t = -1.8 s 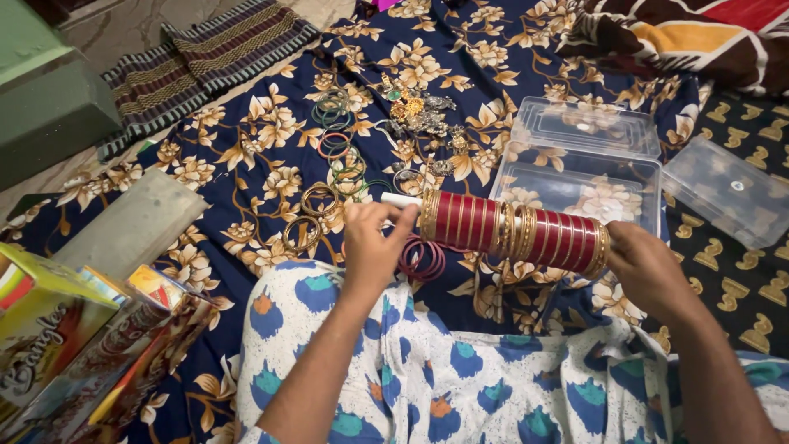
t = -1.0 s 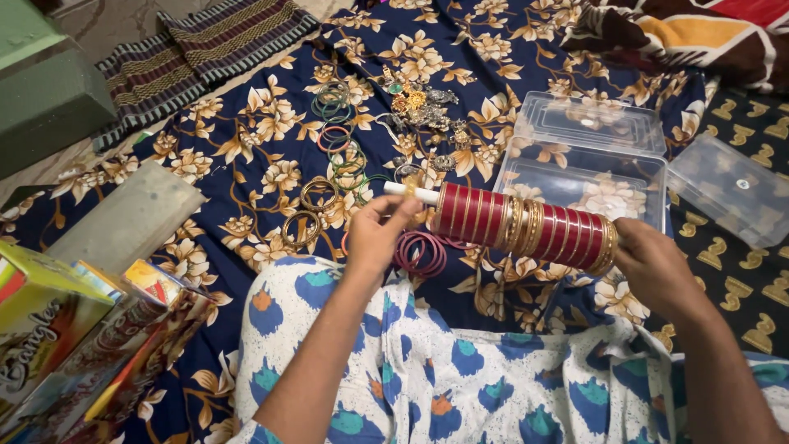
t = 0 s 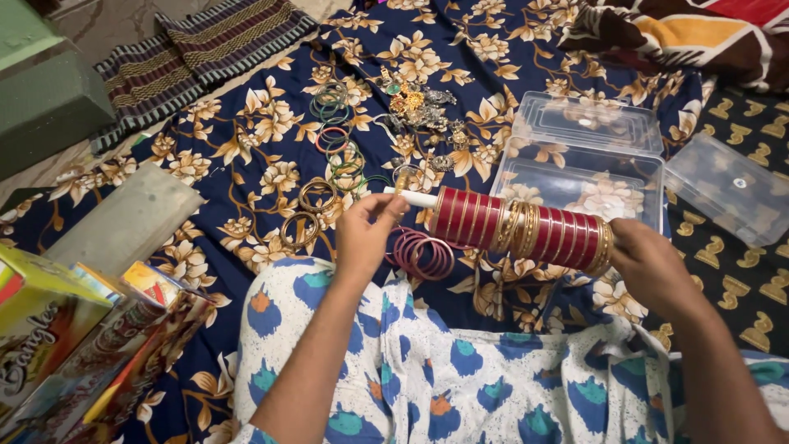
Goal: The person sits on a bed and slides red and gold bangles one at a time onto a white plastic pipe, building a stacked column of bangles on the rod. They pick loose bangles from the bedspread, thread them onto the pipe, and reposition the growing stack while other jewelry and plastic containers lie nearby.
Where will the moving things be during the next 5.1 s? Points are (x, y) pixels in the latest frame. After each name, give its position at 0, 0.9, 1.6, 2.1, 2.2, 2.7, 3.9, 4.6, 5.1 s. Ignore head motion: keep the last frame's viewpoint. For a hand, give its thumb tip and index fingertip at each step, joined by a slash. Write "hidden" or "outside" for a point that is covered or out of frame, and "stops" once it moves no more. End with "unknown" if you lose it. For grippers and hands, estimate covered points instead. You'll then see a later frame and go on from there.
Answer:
white pipe stacked with red and gold bangles: (518, 228) (515, 234) (512, 243) (511, 244) (511, 244) (508, 245) (501, 223) (504, 231) (497, 228)
thin gold bangle: (399, 197) (427, 219) hidden hidden hidden hidden hidden hidden hidden
left hand: (401, 199)/(401, 195) (406, 221)/(408, 199) (414, 233)/(417, 222) (413, 230)/(415, 226) (416, 232)/(419, 224) (418, 227)/(420, 223) (423, 215)/(409, 195) (419, 227)/(456, 195) (396, 226)/(408, 178)
right hand: (605, 245)/(604, 248) (603, 247)/(605, 252) (596, 264)/(598, 249) (598, 255)/(598, 230) (599, 254)/(597, 228) (595, 250)/(595, 232) (609, 222)/(620, 202) (613, 223)/(621, 205) (602, 224)/(614, 202)

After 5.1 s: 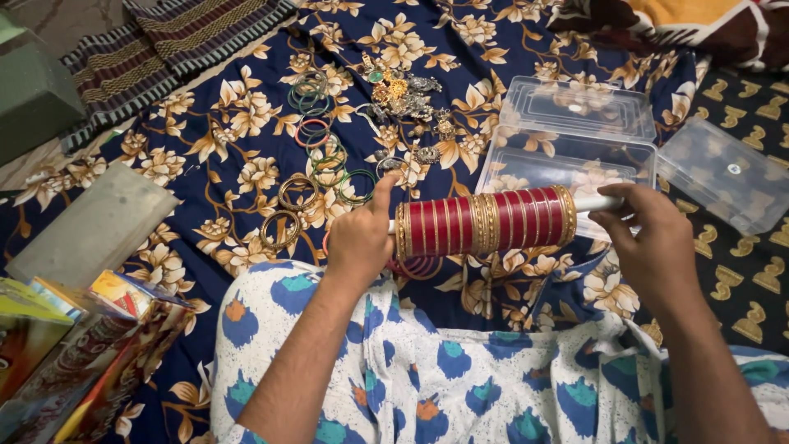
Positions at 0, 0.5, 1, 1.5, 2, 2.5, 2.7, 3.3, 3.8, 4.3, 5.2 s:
white pipe stacked with red and gold bangles: (485, 223) (482, 219) (481, 225) (485, 234) (482, 229) (500, 219) (531, 201) (754, 244) outside outside outside
left hand: (381, 223)/(390, 173) (383, 204)/(380, 183) (376, 215)/(390, 187) (386, 225)/(394, 193) (392, 203)/(379, 186) (380, 208)/(362, 181) (381, 209)/(372, 189) (396, 226)/(394, 208) (398, 236)/(396, 219) (400, 244)/(400, 228) (404, 248)/(404, 234)
right hand: (593, 216)/(605, 193) (606, 209)/(612, 190) (592, 224)/(593, 202) (580, 234)/(585, 217) (570, 236)/(582, 225) (589, 239)/(597, 236) (627, 233)/(634, 232) outside outside outside outside

